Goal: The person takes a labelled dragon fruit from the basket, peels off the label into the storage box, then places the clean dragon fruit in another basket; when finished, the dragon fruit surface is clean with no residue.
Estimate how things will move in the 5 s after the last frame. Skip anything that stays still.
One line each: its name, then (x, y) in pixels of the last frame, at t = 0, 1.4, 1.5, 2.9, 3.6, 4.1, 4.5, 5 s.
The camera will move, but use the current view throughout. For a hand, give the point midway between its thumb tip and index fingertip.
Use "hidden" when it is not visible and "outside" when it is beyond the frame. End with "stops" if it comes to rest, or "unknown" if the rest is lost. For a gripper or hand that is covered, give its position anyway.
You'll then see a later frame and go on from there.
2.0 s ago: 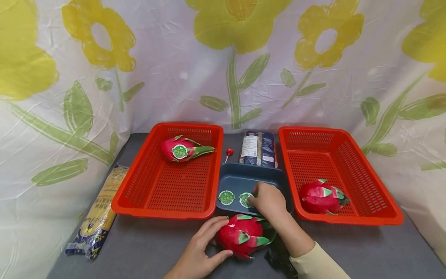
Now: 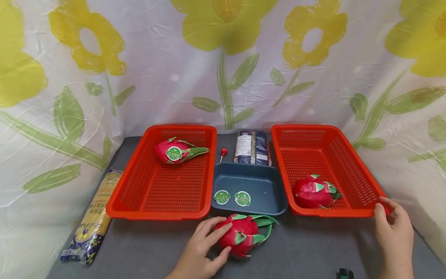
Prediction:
red dragon fruit with green leaves: (239, 235) (255, 226) (259, 209) (306, 167) (304, 166) stops
left hand: (228, 236) (234, 219) (239, 204) (295, 160) (293, 156) (265, 172) (184, 192) (116, 200)

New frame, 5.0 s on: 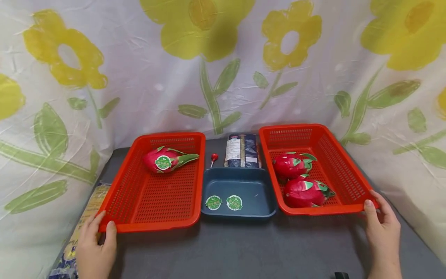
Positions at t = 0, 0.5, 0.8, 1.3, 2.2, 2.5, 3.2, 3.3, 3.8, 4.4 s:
red dragon fruit with green leaves: (162, 161) (162, 161) (162, 161) (162, 161) (161, 160) (162, 160) (160, 168) (159, 169) (154, 163) (173, 162)
round green and white label: (163, 163) (163, 163) (163, 163) (163, 163) (163, 163) (165, 162) (162, 168) (160, 169) (157, 157) (181, 155)
right hand: (360, 194) (357, 193) (317, 173) (230, 167) (172, 155) (174, 162) (175, 164) (174, 164) (170, 161) (195, 162)

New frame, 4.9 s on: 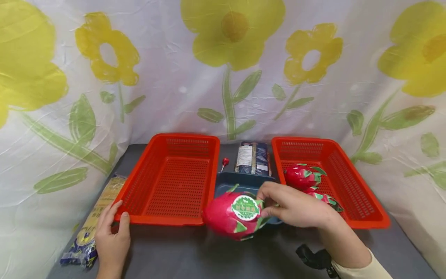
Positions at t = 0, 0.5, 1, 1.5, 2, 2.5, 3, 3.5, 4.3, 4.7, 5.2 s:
red dragon fruit with green leaves: (235, 215) (238, 246) (235, 242) (235, 242) (237, 245) (236, 244) (234, 244) (233, 242) (227, 243) stops
round green and white label: (245, 208) (246, 241) (242, 235) (242, 234) (244, 239) (243, 238) (242, 238) (247, 200) (246, 194) stops
left hand: (121, 205) (121, 204) (121, 204) (185, 218) (224, 239) (226, 242) (227, 242) (225, 240) (217, 242) stops
right hand: (253, 212) (253, 241) (248, 239) (247, 237) (249, 239) (245, 235) (239, 232) (242, 198) (243, 191) (244, 190) (248, 177)

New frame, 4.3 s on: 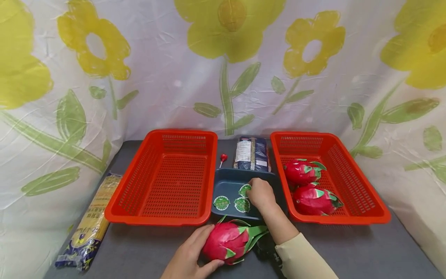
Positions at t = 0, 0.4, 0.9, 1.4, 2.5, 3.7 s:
red dragon fruit with green leaves: (227, 243) (226, 242) (226, 241) (226, 242) (228, 242) (292, 137)
left hand: (216, 242) (217, 243) (216, 241) (218, 241) (216, 236) (283, 131)
right hand: (242, 188) (243, 187) (248, 175) (310, 170) (360, 192) (361, 193)

